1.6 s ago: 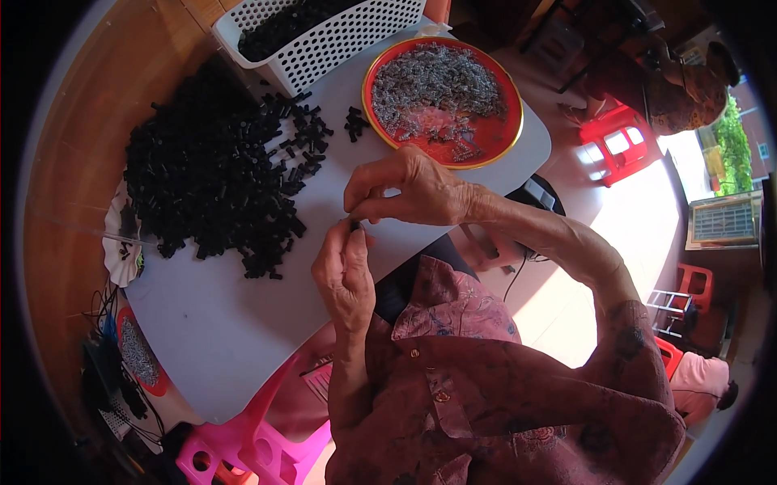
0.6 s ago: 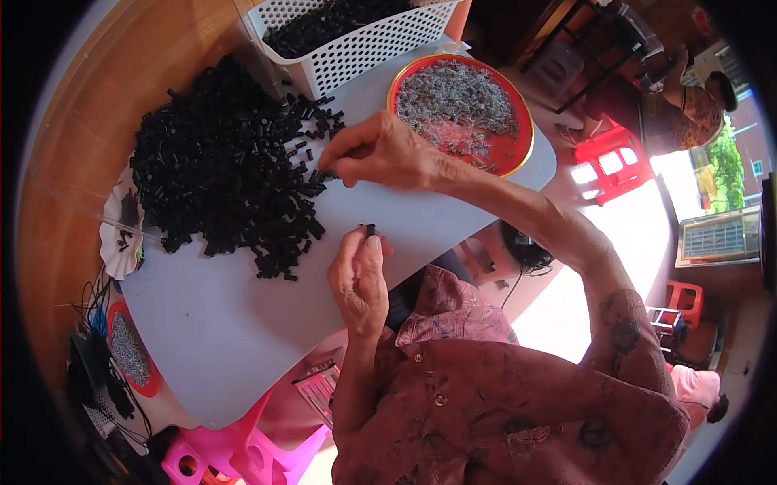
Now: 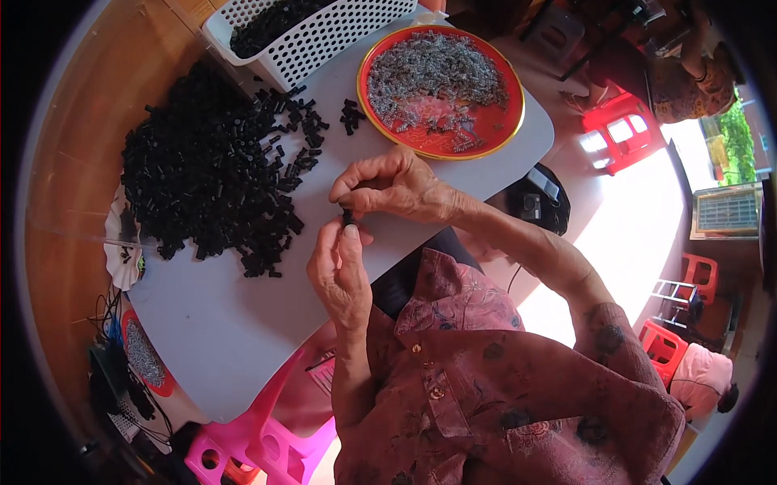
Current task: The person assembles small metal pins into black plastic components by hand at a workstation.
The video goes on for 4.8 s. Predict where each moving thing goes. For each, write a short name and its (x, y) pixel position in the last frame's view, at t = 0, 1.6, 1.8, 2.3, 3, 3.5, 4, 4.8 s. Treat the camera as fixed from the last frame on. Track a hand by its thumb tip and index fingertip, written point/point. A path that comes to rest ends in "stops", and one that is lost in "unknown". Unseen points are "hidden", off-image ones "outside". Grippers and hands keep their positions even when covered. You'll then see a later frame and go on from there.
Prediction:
right hand: (346, 201)/(336, 198) (353, 208)/(347, 206) (353, 207)/(348, 204) (351, 212)/(350, 208) (361, 233)/(327, 207) (359, 239)/(339, 207) (354, 241)/(339, 215) (352, 214)/(348, 209)

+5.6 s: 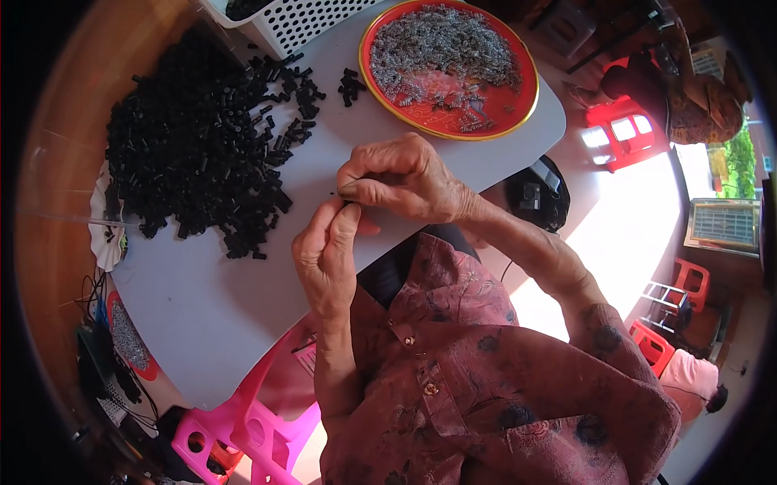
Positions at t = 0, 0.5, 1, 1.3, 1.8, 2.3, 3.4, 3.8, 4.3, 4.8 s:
black plastic component: (345, 202) (345, 199) (348, 203) (338, 194) (323, 196) (331, 192) (308, 12) hidden hidden hidden
left hand: (351, 203)/(356, 194) (353, 208)/(345, 194) (352, 206)/(351, 195) (336, 204)/(349, 201) (314, 206)/(338, 198) (319, 199)/(332, 188) (307, 199)/(345, 186) (317, 211)/(341, 202) (329, 210)/(347, 199) (282, 196)/(309, 185)
right hand: (349, 193)/(347, 189) (347, 172)/(340, 184) (347, 194)/(343, 192) (346, 185)/(335, 184) (345, 186)/(327, 179) (343, 219)/(314, 178) (303, 44)/(303, 12) (254, 132)/(245, 124) (281, 125)/(269, 125) (303, 189)/(292, 179)

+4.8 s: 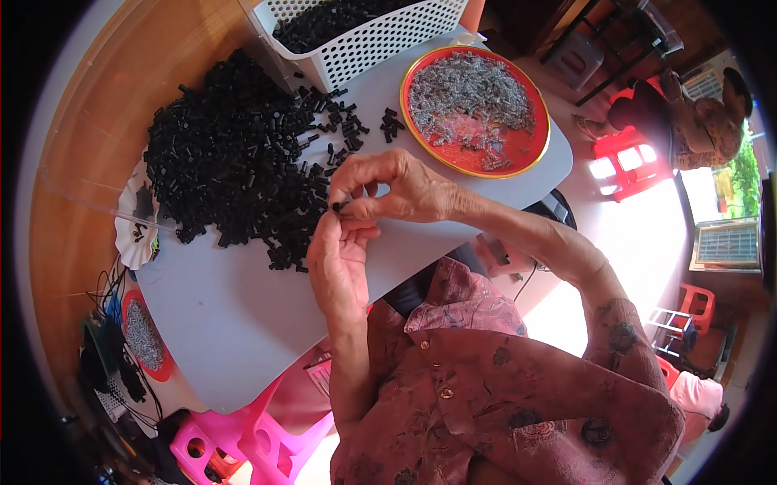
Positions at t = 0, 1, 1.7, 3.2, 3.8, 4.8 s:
black plastic component: (338, 207) (373, 220) stops
left hand: (330, 217)/(353, 209) (370, 228)/(385, 235) (375, 228)/(389, 227) (377, 230)/(387, 237) stops
right hand: (350, 213)/(340, 203) (456, 136)/(453, 130) (407, 194)/(394, 193) (484, 117)/(479, 114) (500, 112)/(494, 105) (496, 115)/(491, 109)

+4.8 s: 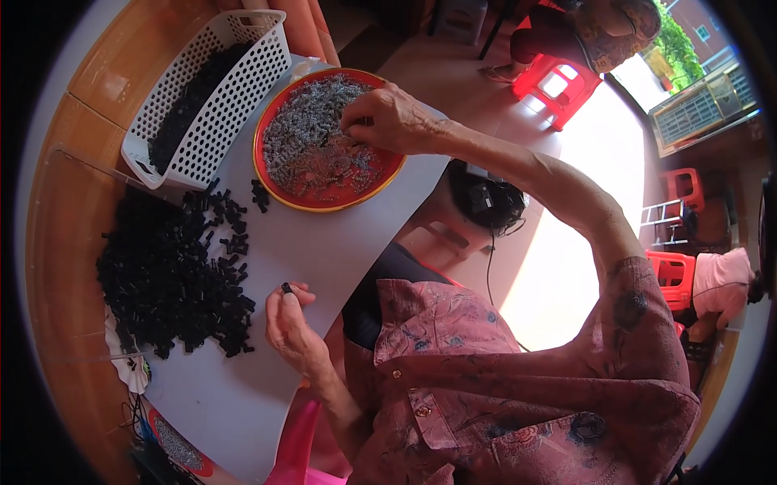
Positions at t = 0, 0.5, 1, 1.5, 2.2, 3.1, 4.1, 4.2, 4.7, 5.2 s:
black plastic component: (287, 289) (287, 289) hidden hidden (292, 286) (293, 285) (275, 293) (268, 296) (283, 294) (287, 291)
right hand: (354, 129)/(348, 125) (344, 141)/(336, 138) (347, 133)/(351, 130) (359, 121)/(351, 119) (346, 138)/(354, 132) (286, 275)/(286, 276) (257, 263)/(241, 266) (258, 261)/(242, 263) (277, 272)/(271, 271) (282, 281)/(275, 280)

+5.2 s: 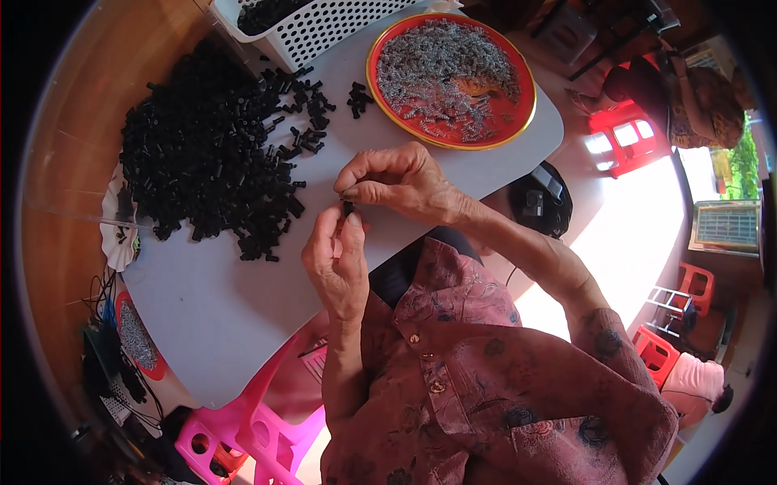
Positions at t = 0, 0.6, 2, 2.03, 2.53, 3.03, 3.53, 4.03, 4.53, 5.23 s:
black plastic component: hidden hidden hidden hidden hidden hidden (300, 215) (359, 238) (329, 242) (309, 229)
left hand: (352, 214)/(349, 206) (352, 214)/(350, 206) (343, 210)/(349, 201) (341, 211)/(348, 201) (275, 234)/(304, 215) (268, 245)/(298, 224) (294, 223)/(314, 213) (359, 244)/(367, 241) (335, 247)/(343, 243) (311, 233)/(323, 232)
right hand: (351, 195)/(342, 191) (354, 203)/(348, 194) (368, 225)/(351, 198) (366, 225)/(350, 198) outside (314, 178)/(307, 169) (322, 218)/(311, 204) (369, 247)/(362, 239) (350, 210)/(343, 200) (356, 237)/(348, 218)

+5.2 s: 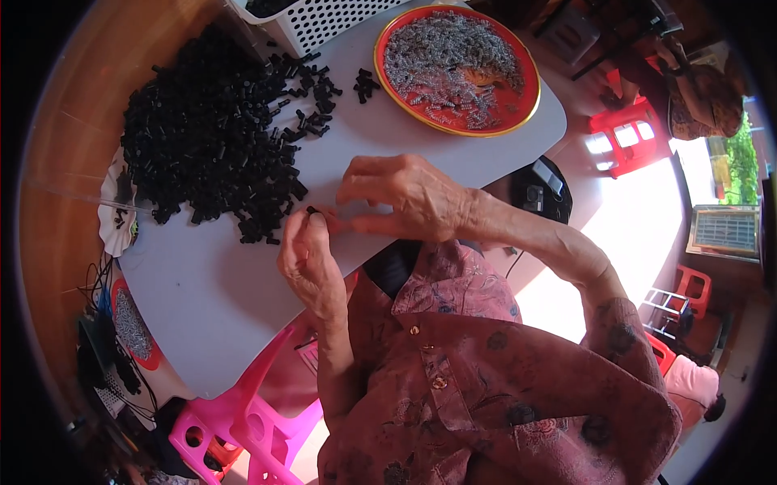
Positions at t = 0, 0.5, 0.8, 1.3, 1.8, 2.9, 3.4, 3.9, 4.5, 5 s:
black plastic component: (312, 211) (276, 223) (302, 200) (333, 146) stops
black plastic component: hidden hidden hidden hidden hidden hidden (333, 164) (323, 192) (340, 211) (354, 227)
left hand: (314, 216)/(326, 216) (282, 228)/(286, 220) (306, 204)/(297, 197) (283, 161)/(283, 152) (292, 197)/(293, 171) (339, 183)/(334, 175) (333, 175)/(329, 168) (318, 200)/(326, 181) (338, 227)/(354, 210) (359, 238)/(367, 229)
right hand: (360, 220)/(353, 202) (365, 188)/(364, 177) (361, 183)/(360, 170) (360, 179)/(364, 170) (360, 183)/(359, 172) (373, 177)/(367, 168) (372, 169)/(372, 163) (358, 199)/(336, 182) (372, 234)/(356, 216) (367, 209)/(354, 195)

